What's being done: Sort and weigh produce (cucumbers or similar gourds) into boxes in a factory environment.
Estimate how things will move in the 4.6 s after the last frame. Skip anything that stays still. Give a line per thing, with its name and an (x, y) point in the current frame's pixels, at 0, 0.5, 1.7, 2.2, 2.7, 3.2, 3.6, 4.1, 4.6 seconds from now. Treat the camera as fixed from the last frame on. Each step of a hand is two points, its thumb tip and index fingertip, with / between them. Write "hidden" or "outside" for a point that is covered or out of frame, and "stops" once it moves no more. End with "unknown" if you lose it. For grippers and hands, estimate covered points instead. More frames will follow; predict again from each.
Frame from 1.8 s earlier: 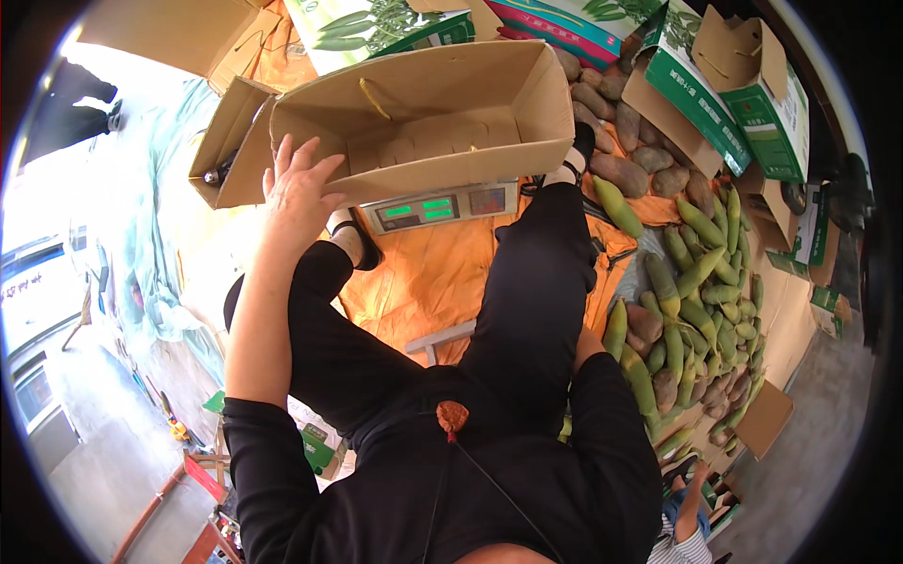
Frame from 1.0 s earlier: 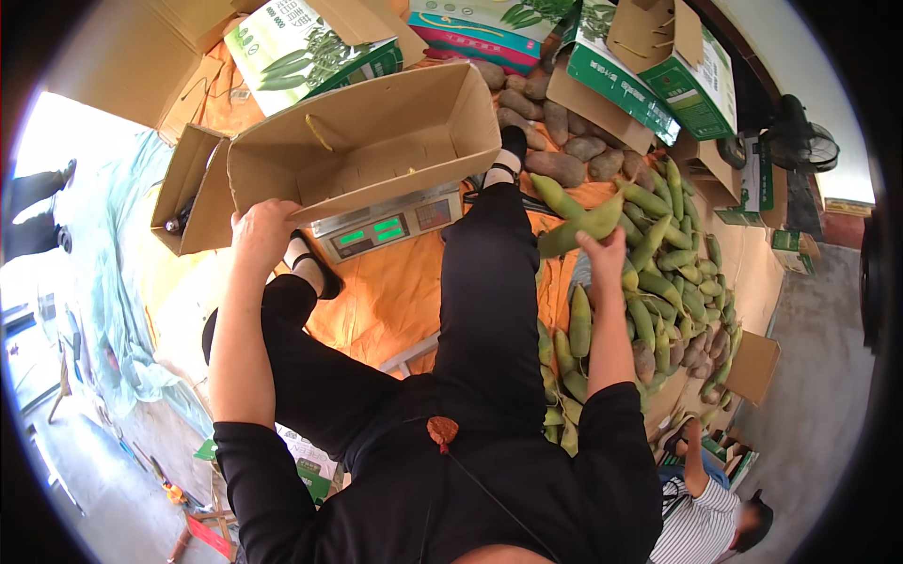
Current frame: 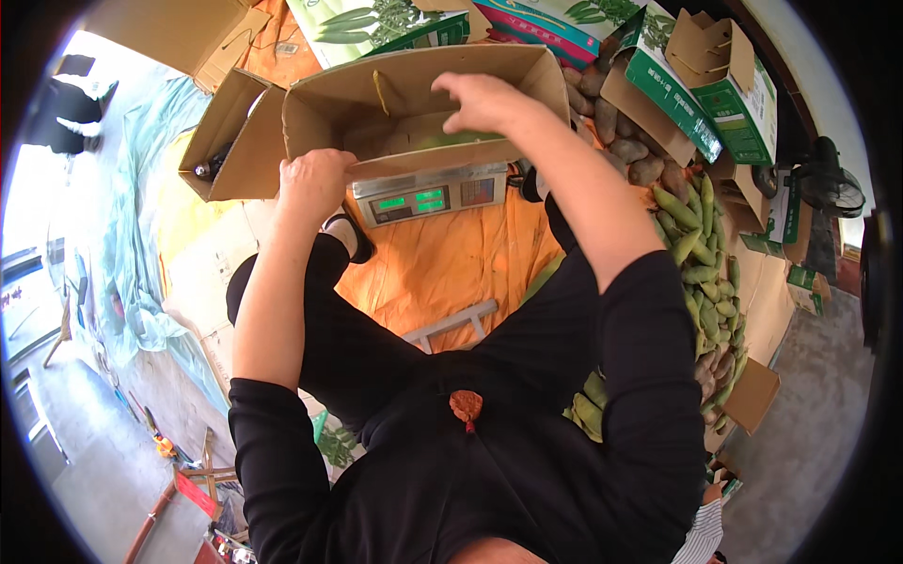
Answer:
green radish with long thin root: hidden hidden (584, 239) (621, 67) (428, 115) (455, 117) stops
right hand: (451, 124)/(438, 88) (606, 172)/(612, 159) (562, 253)/(586, 242) (598, 102)/(656, 45) (463, 121)/(436, 94) (587, 139)/(589, 122) (540, 295)/(548, 280) (542, 324)/(553, 314) (544, 315)/(555, 304)

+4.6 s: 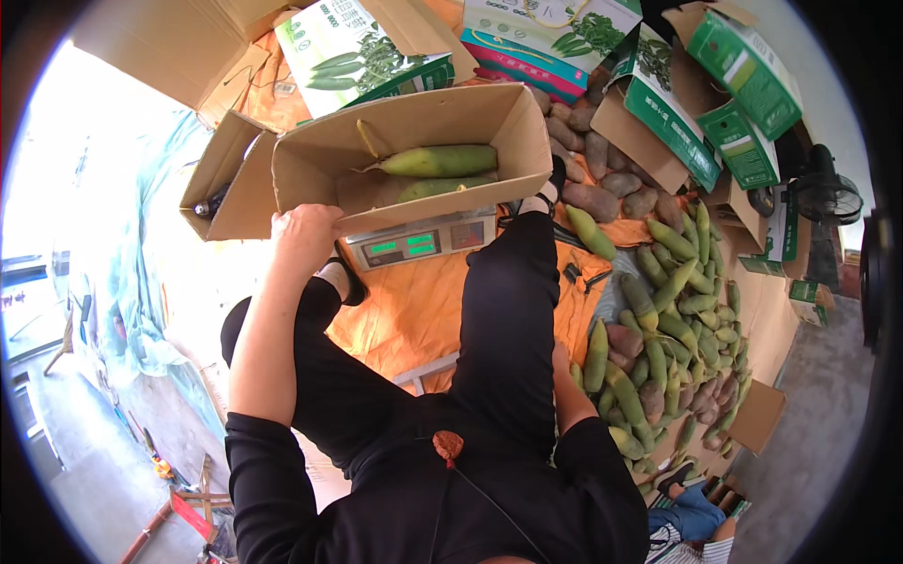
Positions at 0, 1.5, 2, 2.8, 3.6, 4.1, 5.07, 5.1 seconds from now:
slender green radish: (595, 355) (595, 355) (595, 355) (592, 346) (560, 265) (372, 206) stops
thick green radish: hidden hidden hidden hidden hidden hidden (449, 136) (427, 138)
right hand: (538, 354)/(549, 342) (564, 210)/(569, 198) (524, 370)/(526, 367) (582, 369)/(582, 371) (536, 293)/(543, 267) (532, 293)/(534, 275) (479, 170)/(478, 118) (453, 167)/(444, 118)

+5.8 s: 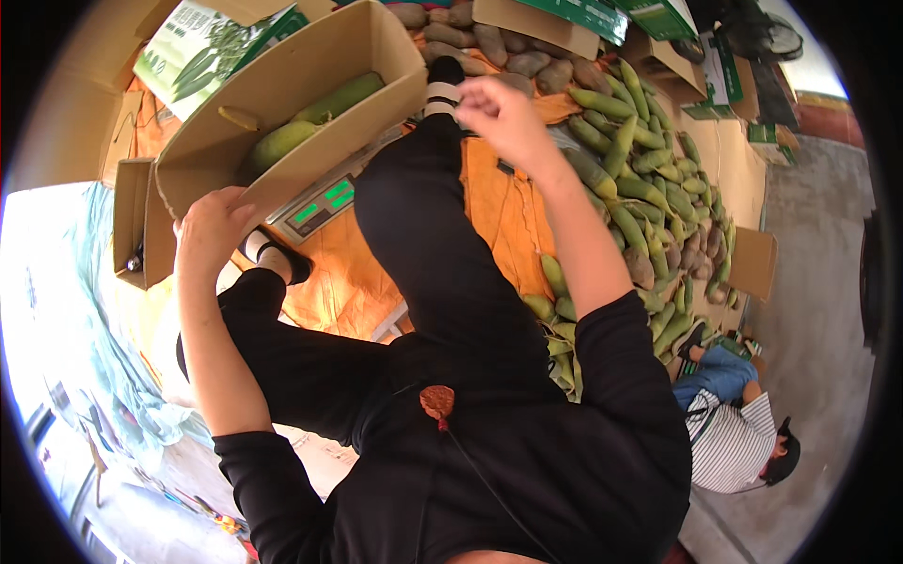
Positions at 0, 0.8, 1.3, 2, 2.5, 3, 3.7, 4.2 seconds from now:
long green radish: hidden (600, 271) (600, 269) (583, 97) (310, 103) stops
left hand: (247, 209)/(243, 195) (245, 211)/(242, 194) (249, 211)/(247, 198) (246, 207)/(246, 195) (246, 206)/(244, 197) (239, 213)/(237, 201) (232, 215)/(232, 202) (229, 221)/(227, 207)
right hand: (457, 113)/(460, 93) (606, 283)/(623, 270) (612, 274)/(626, 277) (647, 130)/(663, 112) (405, 26)/(422, 12) (482, 234)/(483, 231) (555, 312)/(557, 300) (540, 338)/(541, 334)

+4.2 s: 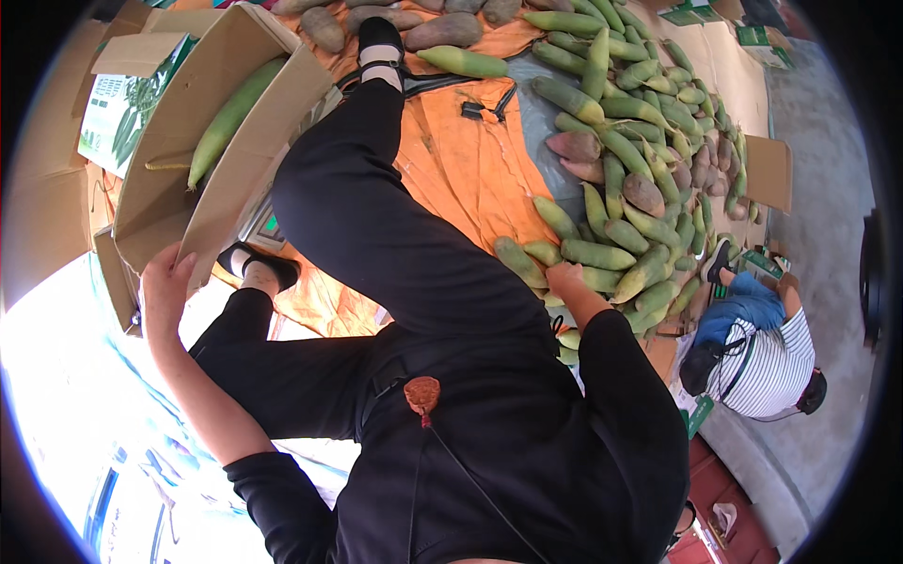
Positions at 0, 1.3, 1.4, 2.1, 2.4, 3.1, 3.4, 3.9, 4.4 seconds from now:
plump pale green radish with root: hidden (476, 28) outside (224, 180) stops
left hand: (189, 260)/(186, 245) (192, 253)/(193, 245) (191, 250)/(193, 242) (190, 254)/(187, 249) (190, 251)/(189, 246) (190, 254)/(186, 246) (188, 260)/(182, 249) (202, 243)/(186, 240) (203, 245)/(188, 244)
right hand: (554, 286)/(554, 281) outside unknown

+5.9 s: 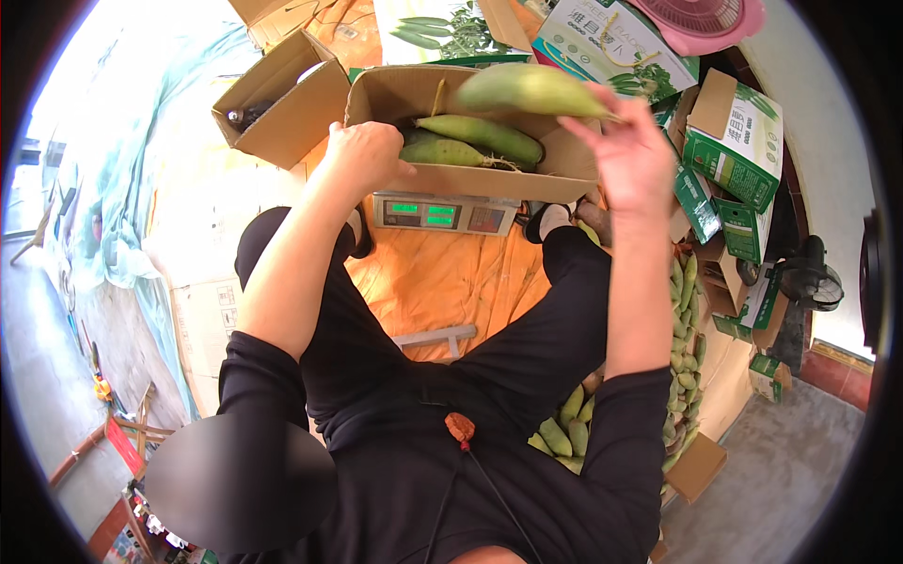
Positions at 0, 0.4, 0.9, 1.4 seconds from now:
tapered green radish with root: (526, 90) (434, 134) stops
left hand: (408, 173)/(384, 160) (407, 171)/(393, 150) (358, 101)/(325, 76) (348, 133)/(324, 138)
right hand: (636, 102)/(626, 115) (634, 122)/(636, 118) (603, 142)/(604, 153) (578, 155)/(589, 161)

